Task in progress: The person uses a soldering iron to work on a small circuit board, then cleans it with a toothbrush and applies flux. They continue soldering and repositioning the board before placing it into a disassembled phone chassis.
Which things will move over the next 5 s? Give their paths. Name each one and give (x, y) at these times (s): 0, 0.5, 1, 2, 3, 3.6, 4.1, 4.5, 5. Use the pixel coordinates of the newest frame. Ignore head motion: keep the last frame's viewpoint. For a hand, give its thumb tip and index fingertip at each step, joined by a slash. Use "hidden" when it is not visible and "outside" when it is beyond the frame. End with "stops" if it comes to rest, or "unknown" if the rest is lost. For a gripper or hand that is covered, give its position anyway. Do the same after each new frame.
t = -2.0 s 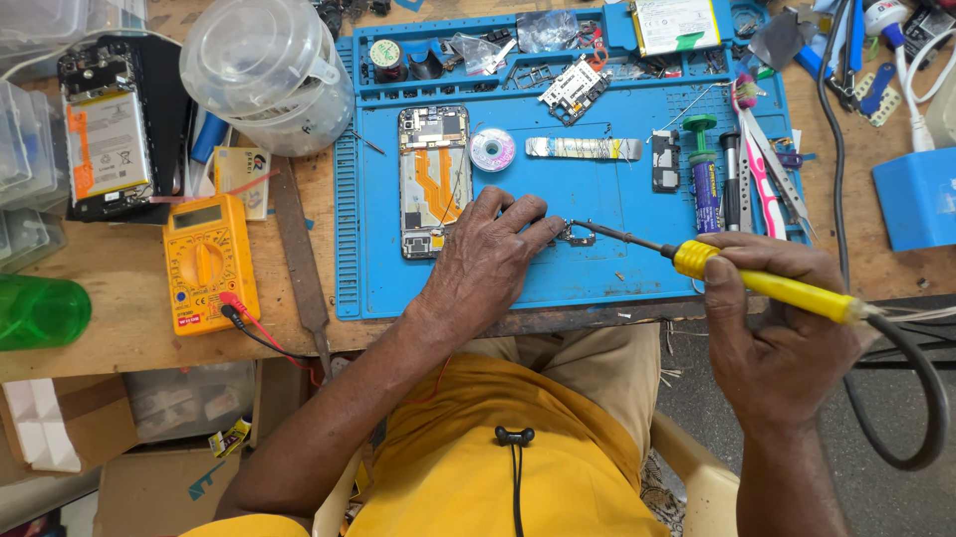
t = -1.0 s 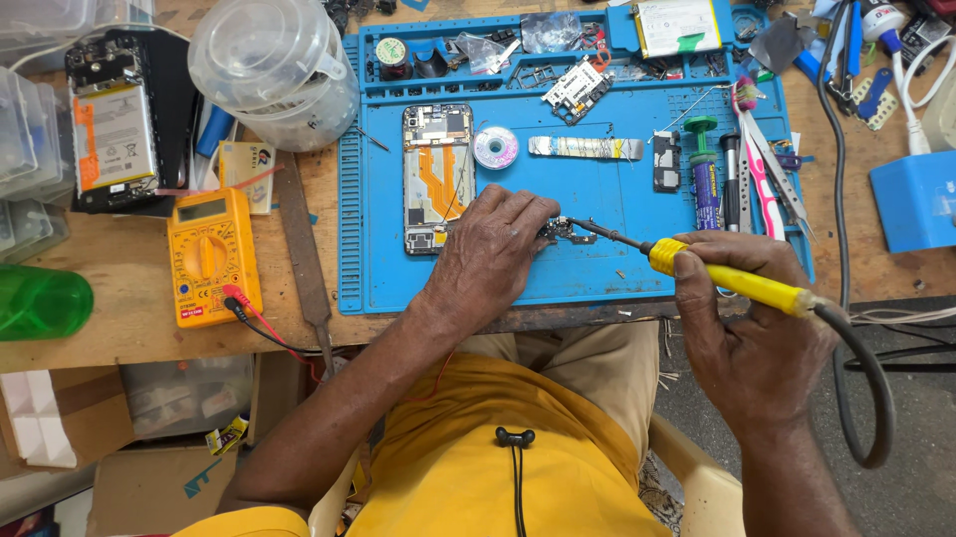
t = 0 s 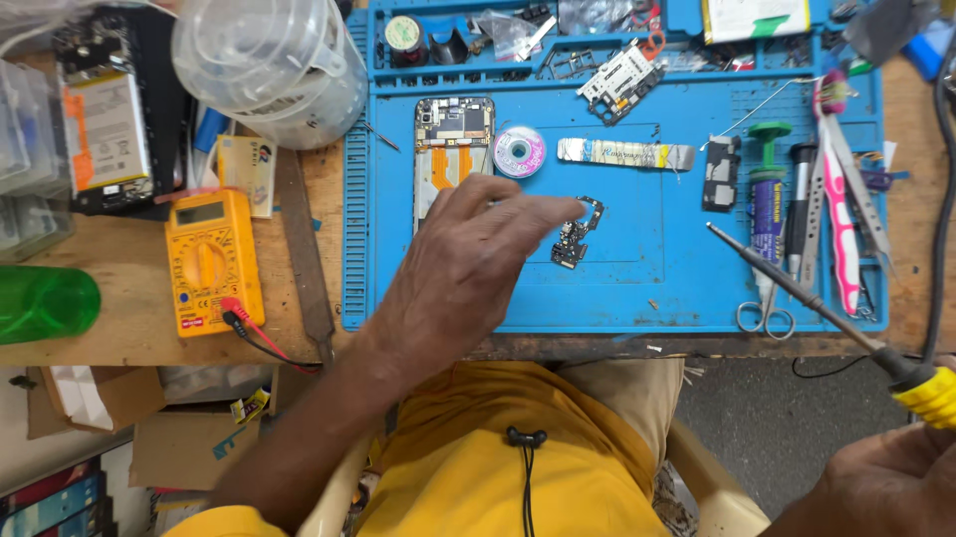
yellow-handled soldering iron: (926, 391) (928, 433) (807, 365) outside outside outside (871, 350) (818, 348) (729, 341)
small circuit board: (577, 233) (582, 245) (590, 252) (578, 254) (578, 254) (578, 254) (581, 239) stops
perforated metal tweezers: (813, 224) (813, 224) (813, 224) (813, 224) hidden (515, 205) (543, 230) stops
left hand: (531, 237)/(578, 200) (566, 220)/(609, 199) (545, 276)/(573, 244) (787, 219)/(790, 223) (748, 182)/(762, 184) (542, 230)/(537, 208) (558, 248)/(560, 235) stops
right hand: outside/(951, 411) (945, 448)/(934, 431) (848, 391)/(869, 398) outside outside (900, 374)/(915, 371) (858, 365)/(870, 366) (846, 365)/(855, 368) (756, 352)/(777, 357)

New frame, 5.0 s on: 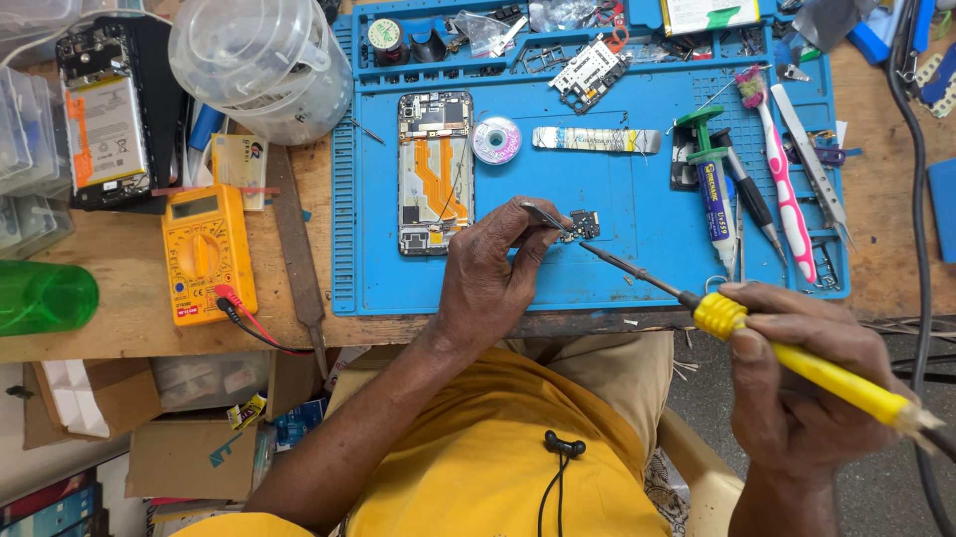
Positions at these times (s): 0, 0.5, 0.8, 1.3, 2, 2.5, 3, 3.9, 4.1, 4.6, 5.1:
yellow-handled soldering iron: (723, 316) (703, 300) (709, 290) (712, 280) (707, 276) (695, 272) (683, 265) (628, 203) (625, 197) (718, 213) outside
small circuit board: (578, 227) (575, 225) (576, 225) (575, 225) (576, 223) (577, 224) (575, 224) (574, 224) (574, 224) (575, 228) (558, 233)
perforated metal tweezers: (545, 218) (546, 216) (547, 217) (548, 217) (549, 217) (550, 217) (550, 217) (544, 213) (545, 213) (543, 214) (390, 169)
left hand: (555, 233)/(562, 218) (554, 231)/(559, 216) (554, 230)/(558, 218) (555, 232)/(559, 217) (556, 232)/(558, 218) (557, 233)/(561, 218) (556, 231)/(561, 218) (552, 230)/(555, 213) (554, 230)/(558, 215) (555, 231)/(556, 219) (447, 224)/(443, 212)
right hand: (749, 324)/(769, 329) (727, 306)/(745, 310) (732, 290)/(755, 297) (731, 278)/(757, 282) (727, 282)/(753, 283) (711, 273)/(736, 276) (700, 261)/(724, 258) (609, 203)/(633, 185) (601, 193)/(631, 178) (736, 207)/(753, 199) unknown

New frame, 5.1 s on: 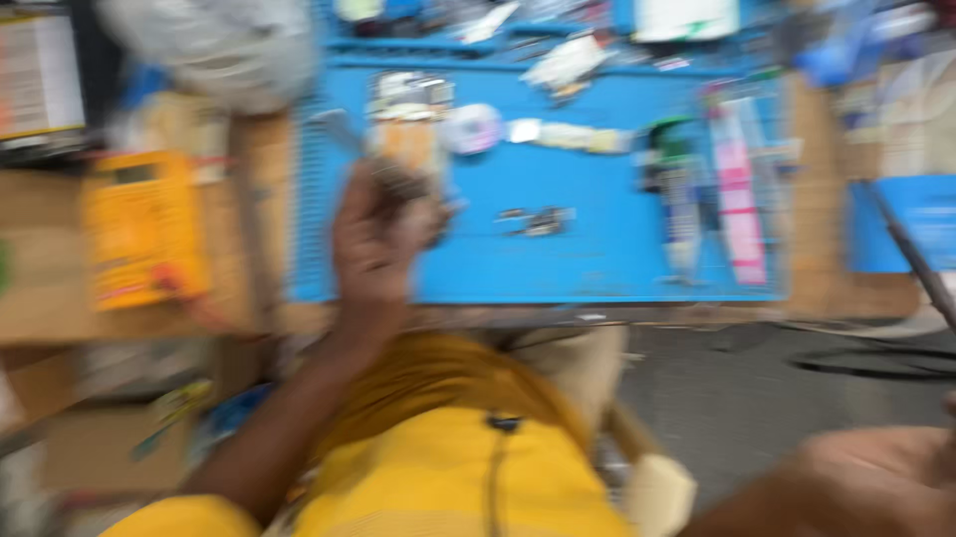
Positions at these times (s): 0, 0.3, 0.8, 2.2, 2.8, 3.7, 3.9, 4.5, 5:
small circuit board: (535, 222) (535, 222) (535, 222) (587, 273) (621, 280) (577, 264) (555, 264) (541, 260) hidden
perforated metal tweezers: (366, 152) (389, 219) (406, 219) (267, 212) stops
phone chassis with orange flex cables: (409, 142) (409, 142) (409, 142) (405, 204) (389, 197) (394, 209) (411, 216) (352, 191) (352, 191)
pink and white toothbrush: (735, 194) (735, 194) (735, 194) (735, 194) (735, 194) (735, 194) (735, 194) (806, 177) (150, 125)
left hand: (423, 213)/(419, 201) (414, 236)/(409, 216) (427, 243)/(422, 211) (362, 210)/(452, 202) (391, 196)/(399, 186) (395, 239)/(454, 166) (387, 257)/(429, 174) (462, 256)/(482, 219) outside

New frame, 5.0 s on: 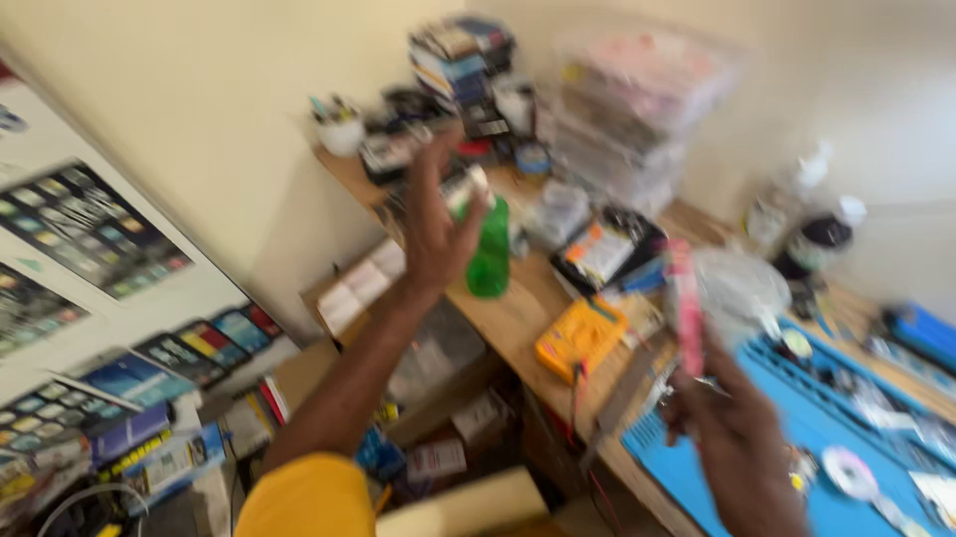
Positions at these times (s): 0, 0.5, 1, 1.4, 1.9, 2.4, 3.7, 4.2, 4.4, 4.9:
pink and white toothbrush: (686, 310) (505, 216) (500, 226) (565, 374) outside outside outside outside outside outside
left hand: (495, 196)/(466, 142) (504, 222)/(468, 167) (503, 222)/(469, 171) (504, 262)/(484, 230) outside outside outside outside outside outside
right hand: (682, 374)/(697, 316) (494, 253)/(506, 207) (487, 254)/(492, 211) (591, 453)/(600, 423) outside outside outside outside outside outside

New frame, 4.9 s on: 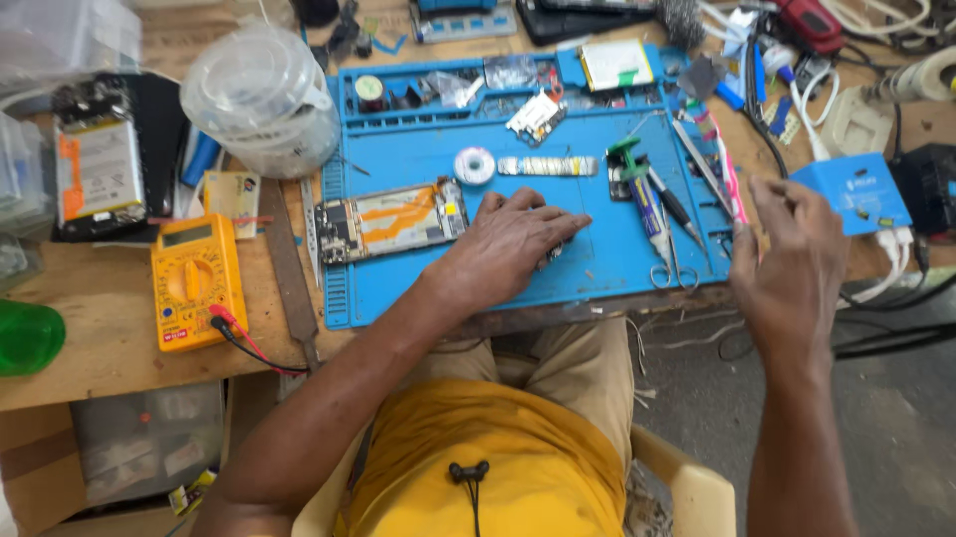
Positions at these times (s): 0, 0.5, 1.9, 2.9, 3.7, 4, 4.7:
small circuit board: (556, 249) (566, 266) (510, 263) stops
pink and white toothbrush: (727, 176) (689, 203) (689, 203) (689, 203) (689, 203) (684, 193) (541, 284)
left hand: (531, 251)/(587, 216) (566, 260)/(555, 234) (494, 289)/(483, 264) (494, 284)/(486, 252) (492, 285)/(482, 257) stops
right hand: (738, 231)/(747, 197) (600, 308)/(623, 260) (687, 233)/(690, 204) (545, 285)/(542, 242) (694, 224)/(704, 202) (695, 236)/(704, 210) (595, 325)/(564, 284)

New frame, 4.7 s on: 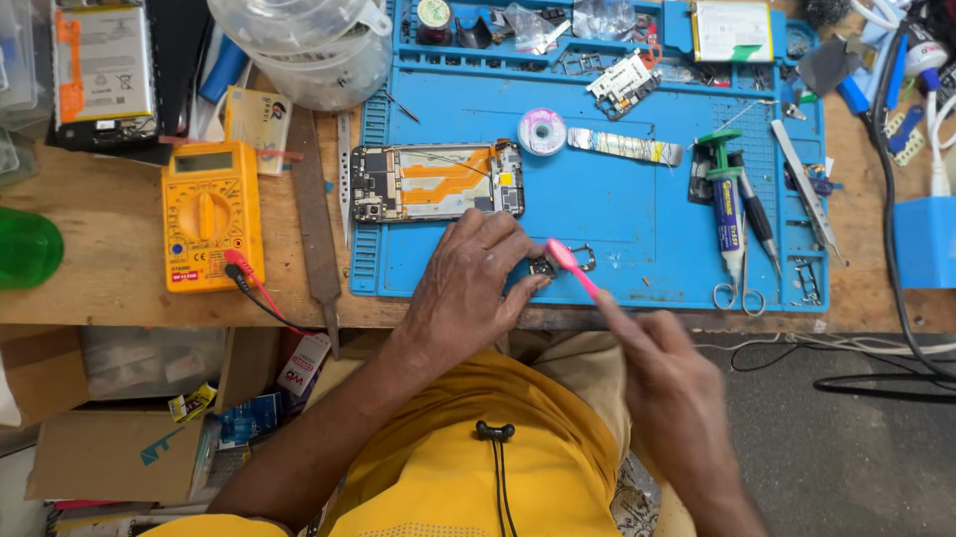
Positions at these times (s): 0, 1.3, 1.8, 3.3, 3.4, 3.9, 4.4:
pink and white toothbrush: (589, 285) (675, 222) stops
flux paste syringe with green plunger: (726, 204) (726, 204) (726, 204) (652, 263) (653, 261) (651, 262) (670, 266)
left hand: (543, 284)/(534, 251) (526, 286)/(519, 245) (525, 279)/(511, 235) (544, 286)/(536, 250) stops
right hand: (640, 341)/(616, 293) outside (768, 178)/(779, 163) (657, 267)/(763, 275) (657, 266)/(764, 273) (655, 267)/(758, 274) (681, 272)/(796, 295)

